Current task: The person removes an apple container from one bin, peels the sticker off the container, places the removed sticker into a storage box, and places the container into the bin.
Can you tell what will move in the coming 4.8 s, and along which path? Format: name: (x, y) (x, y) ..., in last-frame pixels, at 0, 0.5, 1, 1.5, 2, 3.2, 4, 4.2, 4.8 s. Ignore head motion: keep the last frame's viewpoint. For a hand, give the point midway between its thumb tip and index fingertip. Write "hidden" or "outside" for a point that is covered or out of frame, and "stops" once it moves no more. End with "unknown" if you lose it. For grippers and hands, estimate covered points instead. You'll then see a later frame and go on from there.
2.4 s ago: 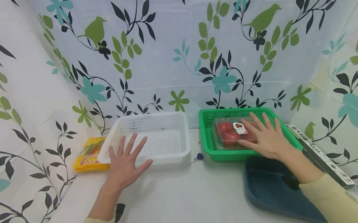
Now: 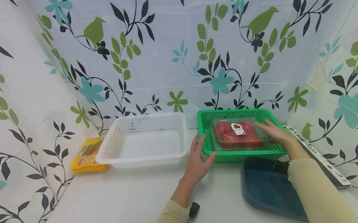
clear plastic container of red fruit: (238, 134) (238, 134) (238, 134) (236, 132) (235, 132) (244, 123) (230, 123) (223, 126) (207, 137)
white sticker with fruit picture: (238, 129) (238, 129) (238, 129) (235, 127) (235, 127) (242, 115) (229, 114) (222, 117) (204, 128)
left hand: (207, 142) (205, 143) (205, 144) (205, 144) (205, 144) (202, 139) (186, 129) (179, 129) (166, 135)
right hand: (257, 121) (257, 130) (258, 130) (257, 126) (253, 127) (261, 118) (250, 117) (243, 120) (229, 131)

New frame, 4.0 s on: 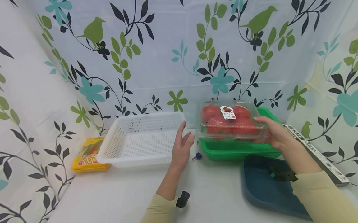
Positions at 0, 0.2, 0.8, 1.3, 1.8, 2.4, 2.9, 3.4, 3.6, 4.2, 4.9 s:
clear plastic container of red fruit: (230, 121) (222, 125) (207, 135) (196, 145) (192, 159) (190, 172) (190, 180) (190, 184) stops
white sticker with fruit picture: (228, 113) (221, 116) (204, 127) (194, 136) (189, 151) (187, 164) (188, 172) (188, 177) stops
left hand: (186, 128) (179, 128) (167, 134) (156, 142) (152, 152) (150, 165) (152, 171) (153, 175) (153, 176) (154, 179) (156, 177)
right hand: (249, 116) (243, 119) (229, 130) (222, 132) (219, 143) (218, 154) (217, 162) (216, 166) (215, 167) (213, 169) (213, 170)

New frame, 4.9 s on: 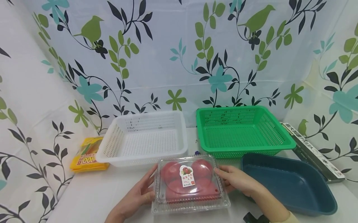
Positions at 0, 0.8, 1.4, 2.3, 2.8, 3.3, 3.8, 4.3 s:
left hand: (155, 176) (153, 173) (156, 170) (164, 174) stops
right hand: (212, 168) (214, 163) (210, 151) (180, 163) (180, 166) (180, 169) stops

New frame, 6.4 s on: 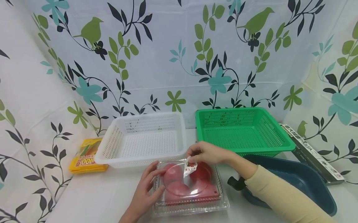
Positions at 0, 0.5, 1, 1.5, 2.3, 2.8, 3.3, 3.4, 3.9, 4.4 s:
white sticker with fruit picture: (190, 168) (197, 163) (216, 157) (241, 160) (250, 173) (255, 182) (254, 183) (254, 183) stops
right hand: (186, 161) (194, 158) (214, 154) (238, 157) unknown

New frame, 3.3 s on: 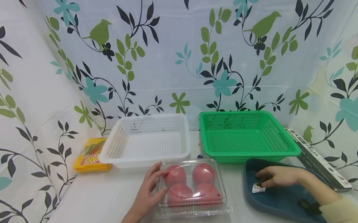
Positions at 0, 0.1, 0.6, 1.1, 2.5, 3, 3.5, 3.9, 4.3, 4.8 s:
right hand: (256, 180) (257, 179) (259, 169) (248, 156) (217, 165) (216, 171) (213, 174) (215, 172) stops

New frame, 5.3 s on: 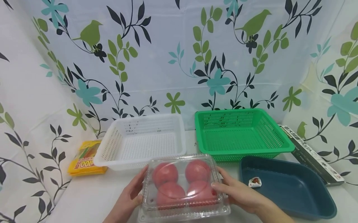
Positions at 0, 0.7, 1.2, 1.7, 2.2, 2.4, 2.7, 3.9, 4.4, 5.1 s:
clear plastic container of red fruit: (183, 187) (181, 173) (177, 154) (169, 139) (160, 131) (156, 128) (151, 124) (148, 124) (147, 135) (145, 137)
left hand: (144, 173) (139, 165) (132, 154) (119, 166) (102, 164) (98, 162) (98, 161) stops
right hand: (210, 172) (208, 161) (204, 145) (192, 131) (180, 120) (174, 117) (168, 113) (161, 115) (156, 124) (158, 130)

